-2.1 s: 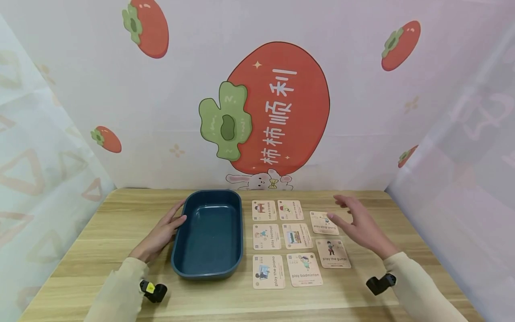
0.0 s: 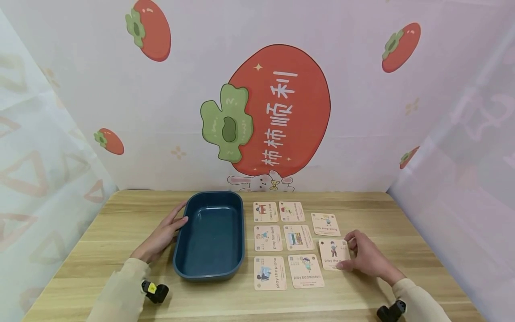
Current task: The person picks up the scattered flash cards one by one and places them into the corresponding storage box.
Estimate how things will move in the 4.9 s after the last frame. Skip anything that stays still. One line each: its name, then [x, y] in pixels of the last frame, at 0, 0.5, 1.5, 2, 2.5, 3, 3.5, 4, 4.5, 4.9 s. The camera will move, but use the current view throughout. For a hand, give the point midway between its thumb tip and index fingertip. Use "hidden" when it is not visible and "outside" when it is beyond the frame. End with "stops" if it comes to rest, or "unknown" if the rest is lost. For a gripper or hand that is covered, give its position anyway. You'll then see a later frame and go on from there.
"play the guitar" flash card: [335, 254] [338, 254] [339, 247] [337, 233] [319, 225] [295, 224] [273, 222] [249, 222] [231, 224] [226, 228]
right hand: [343, 256] [350, 251] [355, 247] [353, 234] [334, 226] [310, 224] [287, 221] [264, 220] [246, 222] [240, 225]

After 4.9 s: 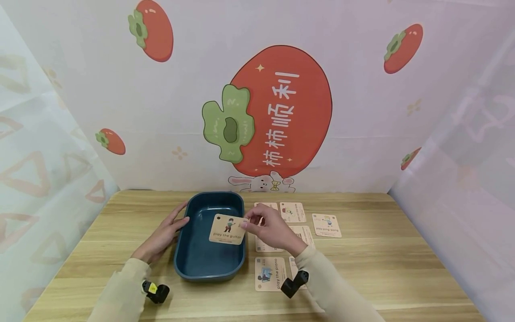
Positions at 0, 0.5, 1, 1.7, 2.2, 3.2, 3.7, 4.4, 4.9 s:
"play the guitar" flash card: [228, 229] [228, 236] [227, 240] [216, 252] stops
"play badminton" flash card: [294, 267] [294, 267] [294, 267] [294, 267] [294, 267] [294, 267] [294, 267] [294, 267] [310, 276]
right hand: [241, 226] [239, 233] [236, 236] [242, 234] [261, 232] [306, 236] [311, 255] [311, 276] [311, 273]

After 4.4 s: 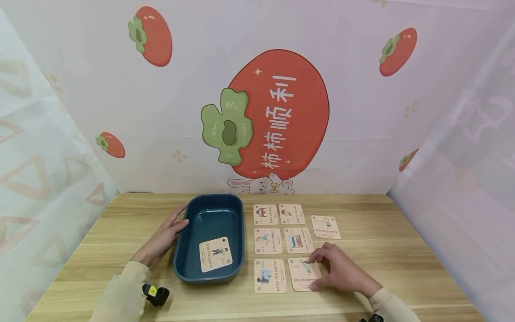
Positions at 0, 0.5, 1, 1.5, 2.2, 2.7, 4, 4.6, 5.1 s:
"play badminton" flash card: [306, 274] [305, 274] [306, 274] [306, 273] [309, 273] [309, 263] [301, 246] [292, 236] [271, 230]
right hand: [310, 277] [310, 274] [312, 276] [313, 275] [318, 268] [317, 261] [309, 244] [301, 235] [277, 228]

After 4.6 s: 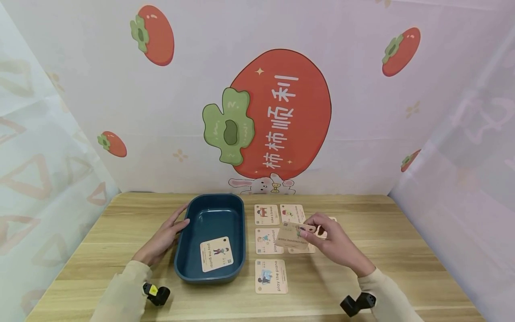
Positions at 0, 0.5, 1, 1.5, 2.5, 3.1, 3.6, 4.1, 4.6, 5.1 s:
"play badminton" flash card: [294, 236] [272, 230] [246, 228] [228, 234] [206, 254] stops
right hand: [302, 236] [278, 229] [253, 227] [234, 232] [232, 243] [239, 241] [260, 238] [272, 240] [273, 254] [274, 274]

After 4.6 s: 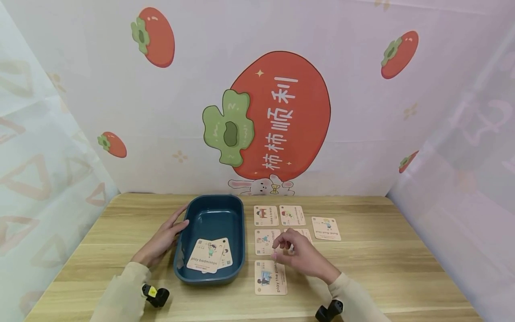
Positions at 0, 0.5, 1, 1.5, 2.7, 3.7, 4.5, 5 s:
"play the piano" flash card: [270, 277] [270, 277] [270, 277] [270, 277] [273, 270] [272, 258] [270, 236] [251, 230]
right hand: [273, 255] [274, 275] [275, 280] [274, 281] [276, 271] [275, 256] [271, 232] [254, 227]

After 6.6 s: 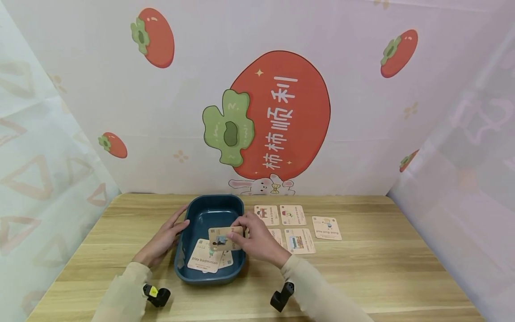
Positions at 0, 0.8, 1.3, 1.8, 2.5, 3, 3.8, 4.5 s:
right hand: [227, 236] [231, 240] [241, 237] [264, 237] [298, 233] [320, 229] [331, 233] [331, 232]

